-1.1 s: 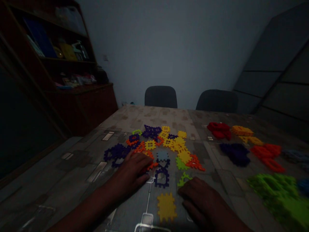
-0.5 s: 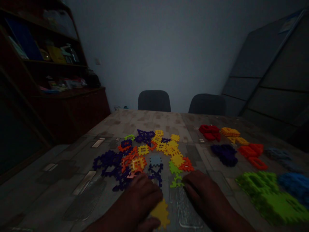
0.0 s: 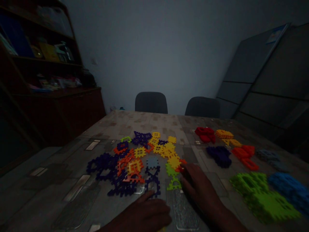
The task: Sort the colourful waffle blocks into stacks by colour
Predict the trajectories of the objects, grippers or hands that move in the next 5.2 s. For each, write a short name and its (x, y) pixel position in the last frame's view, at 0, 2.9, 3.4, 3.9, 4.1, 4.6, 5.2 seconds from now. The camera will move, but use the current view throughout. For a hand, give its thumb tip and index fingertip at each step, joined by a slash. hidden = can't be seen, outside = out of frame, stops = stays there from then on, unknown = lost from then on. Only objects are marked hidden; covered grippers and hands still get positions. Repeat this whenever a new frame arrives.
right hand: (183, 178)/(178, 167) (182, 209)/(173, 198) (182, 203)/(174, 191) (189, 183)/(180, 178) (189, 177)/(182, 176) (175, 157)/(173, 150) (173, 162)/(174, 153)

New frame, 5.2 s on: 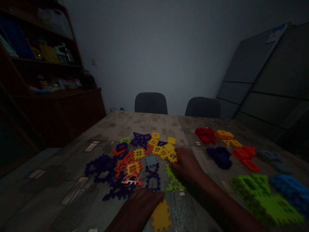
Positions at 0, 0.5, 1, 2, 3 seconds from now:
yellow window waffle block: (169, 153) (188, 200) (193, 208) stops
yellow window waffle block: hidden hidden (173, 154) (194, 201) (190, 205)
right hand: (172, 164)/(173, 154) (192, 215)/(189, 196) (173, 160)/(173, 158) (207, 211)/(190, 193) (204, 210)/(180, 188)

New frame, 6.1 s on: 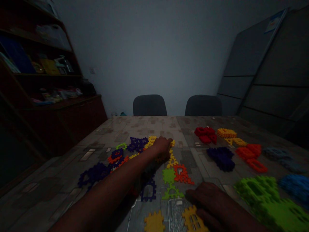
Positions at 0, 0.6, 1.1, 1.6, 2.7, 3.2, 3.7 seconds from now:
yellow window waffle block: (195, 219) (195, 219) (195, 219) (192, 224) (194, 212) (218, 218) (218, 216)
solid yellow square waffle block: hidden (157, 175) (155, 230) (156, 227) stops
left hand: (172, 149)/(171, 142) (154, 182)/(162, 156) outside/(162, 202) (129, 196)/(135, 175) (125, 186)/(132, 171) (140, 218)/(149, 194) outside/(156, 205)
right hand: (202, 211)/(187, 199) (199, 209)/(187, 199) (199, 208)/(187, 198) (191, 205)/(180, 196) (197, 211)/(185, 192) (223, 228)/(209, 195) outside/(207, 192)

